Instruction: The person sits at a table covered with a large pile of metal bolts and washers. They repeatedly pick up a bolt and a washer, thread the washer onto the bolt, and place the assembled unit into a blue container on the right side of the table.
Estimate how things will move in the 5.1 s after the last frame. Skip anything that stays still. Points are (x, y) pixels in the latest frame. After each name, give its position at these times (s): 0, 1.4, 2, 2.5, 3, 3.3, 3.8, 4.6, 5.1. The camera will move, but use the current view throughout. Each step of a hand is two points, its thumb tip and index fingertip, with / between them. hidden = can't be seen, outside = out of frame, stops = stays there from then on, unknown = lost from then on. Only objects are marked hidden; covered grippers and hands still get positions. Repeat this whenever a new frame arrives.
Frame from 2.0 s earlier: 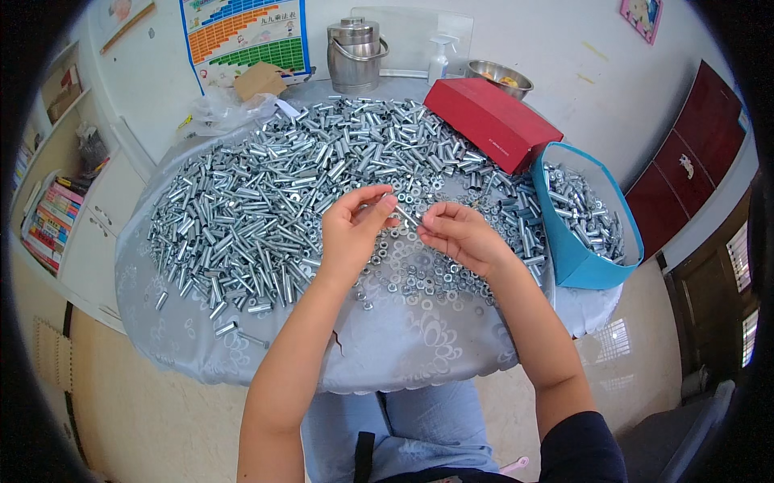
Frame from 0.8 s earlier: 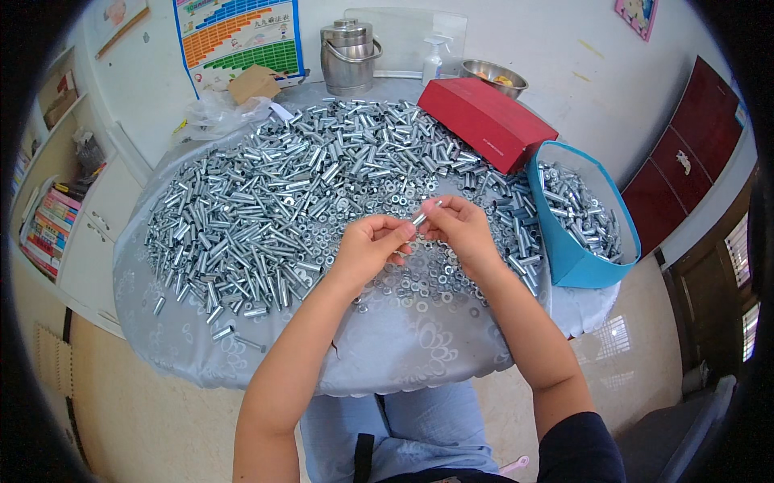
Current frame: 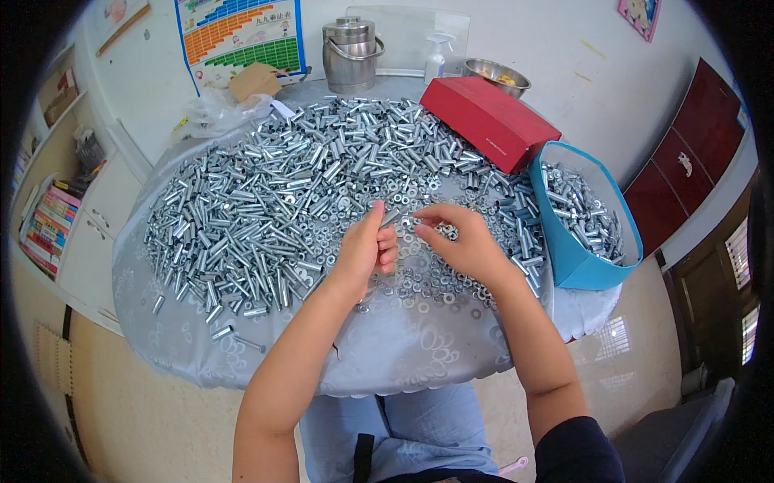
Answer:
flat metal washer: hidden hidden (414, 225) (414, 216) (403, 216) (394, 212) hidden hidden hidden
small spring washer: hidden hidden hidden hidden hidden hidden (421, 249) (422, 216) (417, 219)
left hand: (376, 199)/(375, 239) (378, 203)/(376, 240) (380, 204)/(377, 241) (389, 207)/(381, 244) (386, 203)/(380, 242) (374, 199)/(374, 238) (365, 194)/(368, 233) (392, 204)/(386, 246) (389, 204)/(383, 245)
right hand: (421, 231)/(419, 218) (410, 262)/(407, 250) (417, 230)/(417, 222) (422, 221)/(419, 209) (417, 229)/(409, 213) (415, 232)/(403, 213) (430, 254)/(427, 247) (429, 220)/(431, 209) (424, 225)/(427, 213)

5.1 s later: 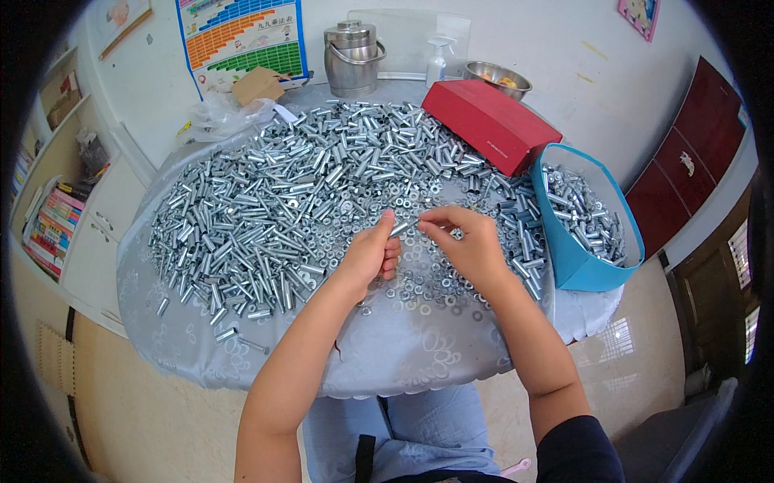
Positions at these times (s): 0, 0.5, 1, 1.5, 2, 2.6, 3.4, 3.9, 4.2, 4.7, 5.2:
metal bolt with sleeve: (400, 228) (403, 229) (397, 226) (373, 221) (377, 220) (384, 224) (399, 231) (403, 237) (400, 241) stops
metal hex nut: hidden hidden hidden hidden hidden (431, 246) (420, 220) (420, 233) (415, 240) stops
left hand: (390, 208)/(383, 248) (392, 210)/(386, 251) (387, 207)/(381, 246) (370, 206)/(361, 241) (372, 207)/(364, 242) (376, 209)/(369, 245) (390, 214)/(375, 249) (389, 215)/(384, 254) (386, 216)/(380, 255) (380, 217)/(376, 254) (377, 215)/(377, 252)
right hand: (425, 228)/(427, 217) (423, 232)/(426, 220) (421, 238)/(413, 217) (428, 235)/(418, 218) (440, 253)/(430, 245) (437, 252)/(434, 242) (425, 230)/(427, 213) (420, 241)/(424, 231) (412, 253)/(420, 240) (412, 253)/(415, 238) (414, 252)/(414, 244)

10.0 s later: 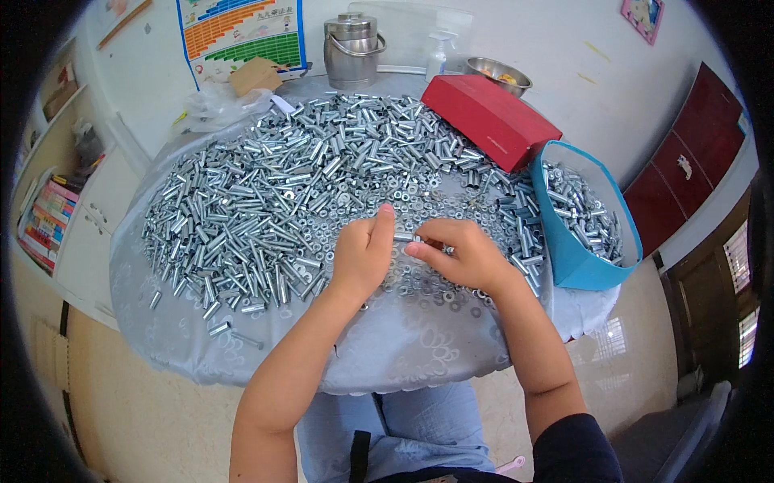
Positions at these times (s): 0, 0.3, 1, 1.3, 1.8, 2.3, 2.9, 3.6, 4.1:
metal bolt with sleeve: (403, 238) (404, 223) (401, 227) (403, 224) (538, 151) (548, 157) hidden hidden hidden
left hand: (385, 208)/(380, 246) (383, 204)/(387, 234) (380, 210)/(375, 228) (378, 211)/(378, 226) (394, 211)/(390, 221) (389, 208)/(386, 223) (381, 208)/(376, 207) (348, 226)/(333, 207) (342, 227)/(334, 215)
right hand: (410, 252)/(424, 246) (420, 227)/(424, 238) (420, 215)/(433, 252) (424, 210)/(438, 245) (543, 162)/(530, 169) (557, 167)/(546, 178) (475, 188)/(478, 187) (502, 219)/(497, 206) (496, 214)/(489, 200)

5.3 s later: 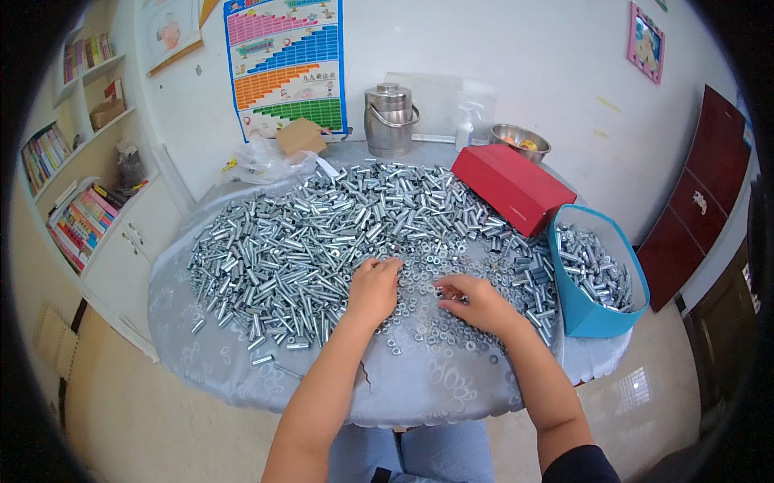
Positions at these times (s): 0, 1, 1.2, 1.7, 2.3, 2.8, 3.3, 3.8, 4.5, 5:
metal bolt: hidden (399, 269) (417, 275) (432, 280) (438, 287) (428, 294) stops
metal sleeve tube: hidden hidden hidden (446, 283) (447, 289) (432, 294) (430, 295) (426, 293) stops
left hand: (395, 277)/(400, 264) (392, 251)/(398, 255) (416, 263)/(417, 269) (434, 280)/(427, 279) (430, 275)/(426, 287) (413, 257)/(432, 291) (407, 253)/(445, 285) (406, 254)/(434, 287) (429, 266)/(429, 295) (423, 263)/(418, 294)
right hand: (444, 305)/(440, 284) (442, 298)/(440, 275) (446, 294)/(444, 267) (444, 293)/(442, 266) (441, 293)/(440, 268) (442, 292)/(440, 266) (448, 279)/(438, 271) (439, 291)/(436, 278) stops

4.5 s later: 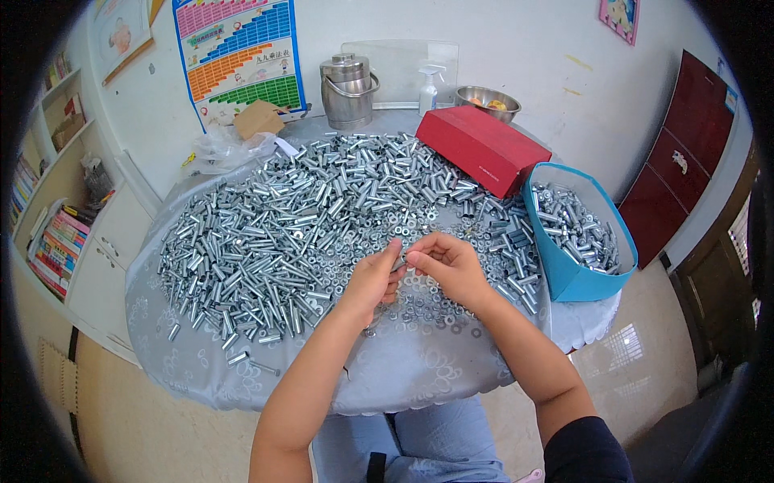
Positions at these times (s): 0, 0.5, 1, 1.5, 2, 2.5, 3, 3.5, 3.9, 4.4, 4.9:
metal bolt: (399, 263) (396, 264) (375, 257) (383, 258) (386, 260) (400, 263) (397, 258) (399, 265) (392, 260) (380, 253) (384, 255)
metal sleeve tube: (398, 264) (395, 264) (375, 257) (382, 259) (385, 261) (398, 264) (393, 261) (398, 266) (389, 261) (379, 255) (383, 257)
flat metal washer: hidden hidden hidden hidden (415, 280) (417, 249) (409, 252) (405, 260) (401, 258) hidden hidden
left hand: (396, 239)/(398, 270) (389, 237)/(386, 271) (367, 234)/(362, 268) (375, 239)/(372, 268) (379, 238)/(373, 271) (391, 243)/(384, 276) (382, 239)/(388, 268) (394, 243)/(386, 274) (385, 240)/(375, 273) stops
right hand: (413, 259)/(410, 253) (411, 264)/(408, 254) (421, 283)/(419, 273) (423, 285)/(419, 277) (419, 285)/(421, 277) (422, 248)/(418, 247) (419, 259)/(413, 248) (415, 265)/(410, 252) (412, 276)/(401, 251) (440, 285)/(433, 282) (442, 284)/(434, 279)

